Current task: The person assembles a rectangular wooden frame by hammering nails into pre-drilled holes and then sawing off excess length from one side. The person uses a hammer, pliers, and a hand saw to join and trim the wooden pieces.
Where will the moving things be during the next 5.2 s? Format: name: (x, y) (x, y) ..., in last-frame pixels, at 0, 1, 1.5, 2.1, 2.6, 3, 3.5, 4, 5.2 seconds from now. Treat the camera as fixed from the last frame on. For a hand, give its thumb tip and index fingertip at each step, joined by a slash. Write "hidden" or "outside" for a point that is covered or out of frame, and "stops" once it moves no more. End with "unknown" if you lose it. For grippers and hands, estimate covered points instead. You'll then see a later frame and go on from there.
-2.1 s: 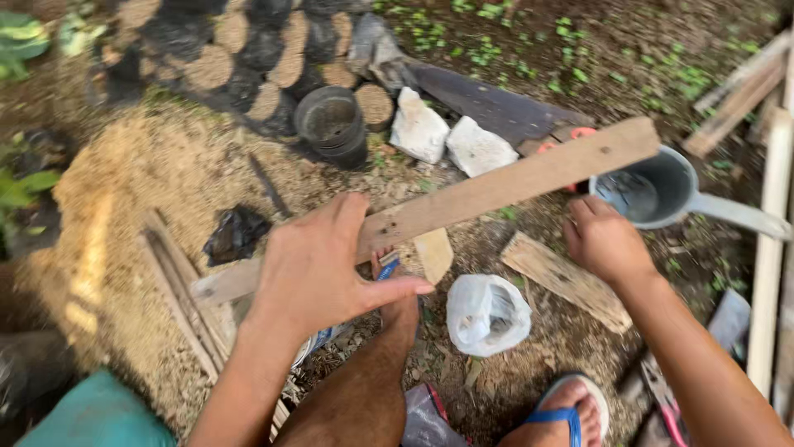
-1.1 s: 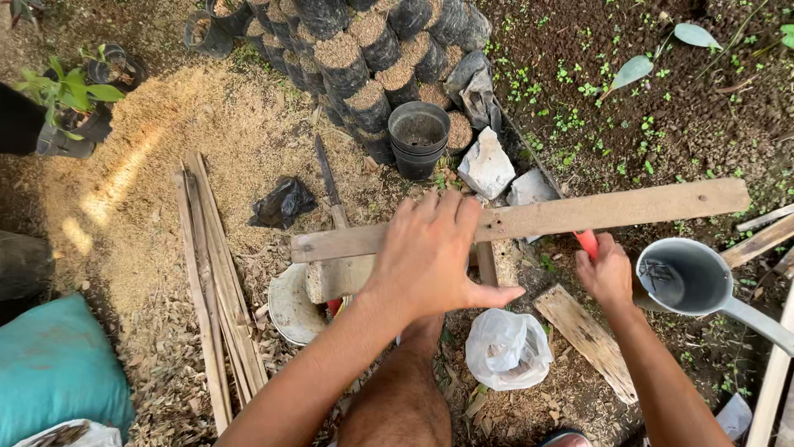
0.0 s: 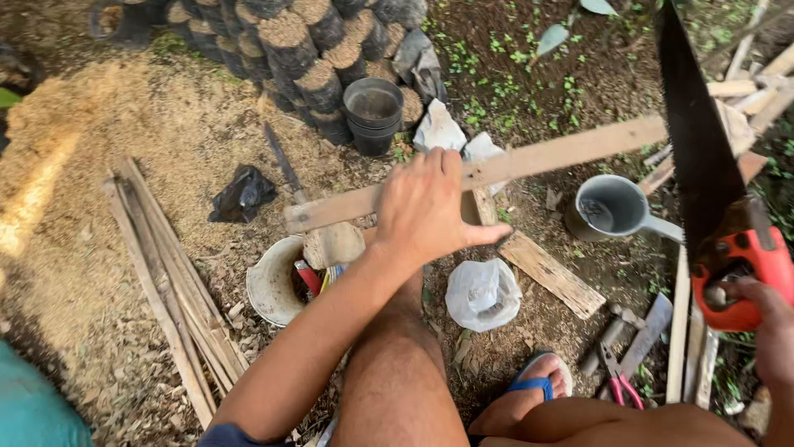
wooden frame: (471, 180) (460, 189) (473, 233) (474, 273) (479, 267) (472, 250) (470, 251) (468, 247) (462, 251)
hand saw with orange handle: (707, 168) (507, 304) (504, 327) (507, 372) (507, 360) (491, 386) (464, 425) (452, 440) (500, 353)
left hand: (505, 237)/(444, 176) (482, 253)/(446, 166) (477, 209)/(457, 220) (479, 282)/(459, 264) (484, 254)/(460, 250) (482, 218)/(461, 232) (486, 207)/(462, 227) (487, 208)/(461, 230) (485, 207)/(463, 219)
right hand: (741, 288)/(743, 281) (548, 415)/(561, 381) outside/(556, 429) outside outside outside outside outside outside

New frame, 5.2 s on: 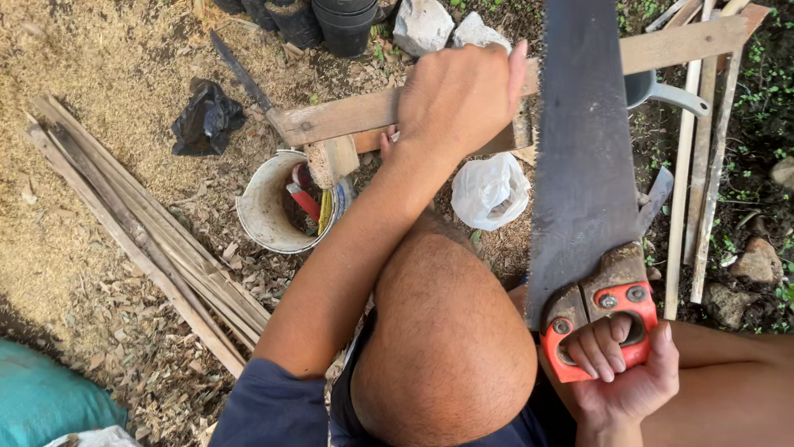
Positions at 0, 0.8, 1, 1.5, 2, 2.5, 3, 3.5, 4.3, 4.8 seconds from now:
wooden frame: (502, 102) outside outside outside outside (491, 18) (513, 77) (518, 83) (510, 93) (502, 77)
hand saw with orange handle: (586, 186) outside outside outside outside (657, 98) (559, 176) (550, 193) (545, 199) (541, 193)
left hand: (522, 47)/(489, 75) (750, 216)/outside (694, 267)/(711, 195) (774, 288)/outside (651, 159)/(612, 122) (493, 37)/outside (515, 73)/(488, 65) (525, 78)/(489, 67) (522, 80)/(486, 70) (519, 63)/(482, 59)
right hand: (674, 332)/(623, 347) (767, 284)/(684, 284) outside/(713, 258) outside/(792, 255) outside (680, 289)/(663, 243) (585, 324)/(595, 283) (556, 346)/(573, 309) (554, 352)/(567, 323) (551, 356)/(564, 328)

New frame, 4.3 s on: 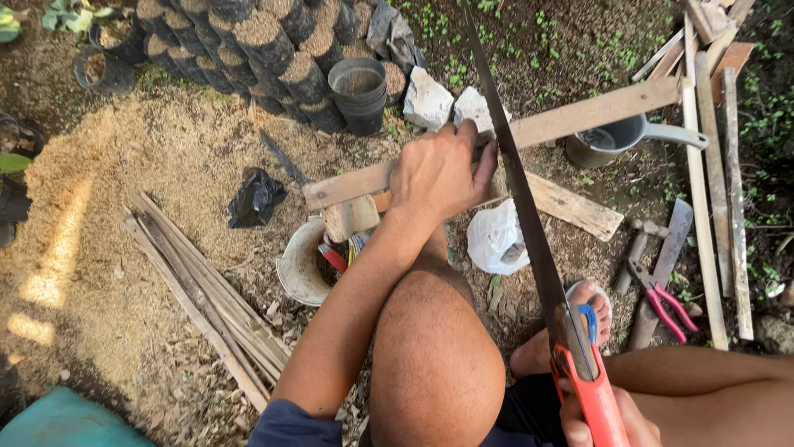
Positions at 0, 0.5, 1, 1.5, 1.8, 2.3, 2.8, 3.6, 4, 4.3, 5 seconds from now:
wooden frame: (478, 159) (471, 147) (469, 147) (470, 131) (466, 131) (470, 136) (468, 118) (467, 112) (461, 98) (463, 104) (447, 103)
hand saw with orange handle: (536, 242) (532, 237) (532, 223) (528, 198) (526, 192) (535, 220) (561, 196) (672, 200) outside (775, 226) (749, 202)
left hand: (491, 146)/(463, 142) (487, 134)/(459, 134) (482, 129)/(457, 131) (469, 65)/(456, 96) (468, 58)/(458, 90) (464, 73)/(456, 92) (467, 71)/(451, 56) (461, 120)/(438, 76) (467, 161)/(454, 129) (447, 126)/(446, 79) (425, 77)/(419, 56)
right hand: (564, 390)/(576, 360) (562, 394)/(574, 366) (565, 371)/(573, 337) (561, 344)/(555, 312) (563, 336)/(553, 327) (566, 355)/(562, 342) (625, 365)/(607, 329) (748, 399)/(680, 358) outside outside (789, 419)/(736, 429)

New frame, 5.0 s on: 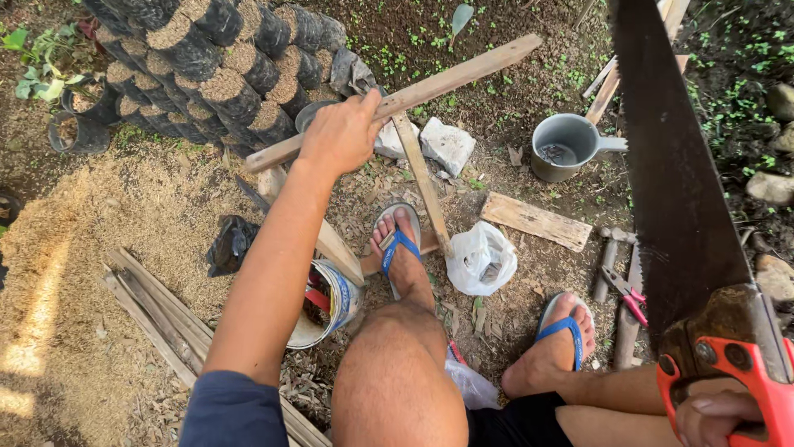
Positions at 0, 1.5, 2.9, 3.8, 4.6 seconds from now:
wooden frame: (403, 143) (399, 125) stops
hand saw with orange handle: (685, 211) (437, 167) (437, 162) (432, 147) (427, 135)
left hand: (379, 122)/(372, 104) (376, 71)/(374, 89) stops
right hand: (749, 416)/(705, 431) (471, 267)/(468, 261) (471, 256)/(471, 250) (471, 244)/(467, 251) (462, 227)/(461, 232)

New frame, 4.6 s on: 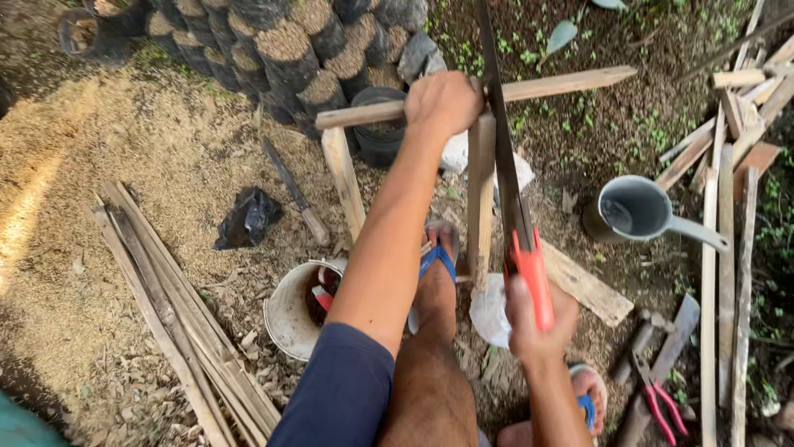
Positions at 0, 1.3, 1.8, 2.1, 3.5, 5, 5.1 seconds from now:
hand saw with orange handle: (509, 180) (515, 180) (518, 229) (511, 210) (511, 163) (508, 179) (515, 244)
right hand: (522, 296)/(514, 295) (532, 282)/(520, 289) (532, 281)/(521, 283) (530, 282)/(516, 290) (535, 290)/(522, 302) (521, 290)/(513, 311) (523, 284)/(517, 308)

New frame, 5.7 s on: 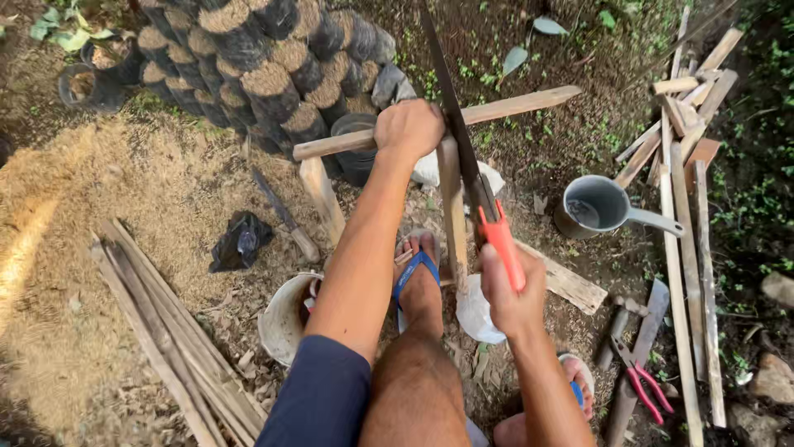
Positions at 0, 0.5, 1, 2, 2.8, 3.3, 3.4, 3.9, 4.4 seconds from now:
wooden frame: (447, 168) (446, 165) (445, 167) (447, 169) (449, 169) (394, 211) (387, 217) (411, 232) (439, 258)
hand saw with orange handle: (466, 155) (481, 224) (479, 221) (482, 232) (486, 237) (531, 230) (545, 255) (557, 239) (507, 247)
left hand: (435, 107)/(425, 124) (432, 110)/(426, 121) (433, 115)/(428, 126) (435, 110)/(426, 127) (433, 107)/(423, 135) (447, 121)/(434, 143) (443, 131)/(432, 150) (429, 171)/(410, 195) (437, 238)/(441, 213)
right hand: (497, 279)/(493, 299) (496, 273)/(487, 280) (495, 281)/(491, 296) (493, 284)/(489, 301) (507, 314)/(499, 323) (558, 316)/(543, 319) (557, 324)/(551, 322) (561, 318)/(567, 316) (513, 321)/(526, 326)

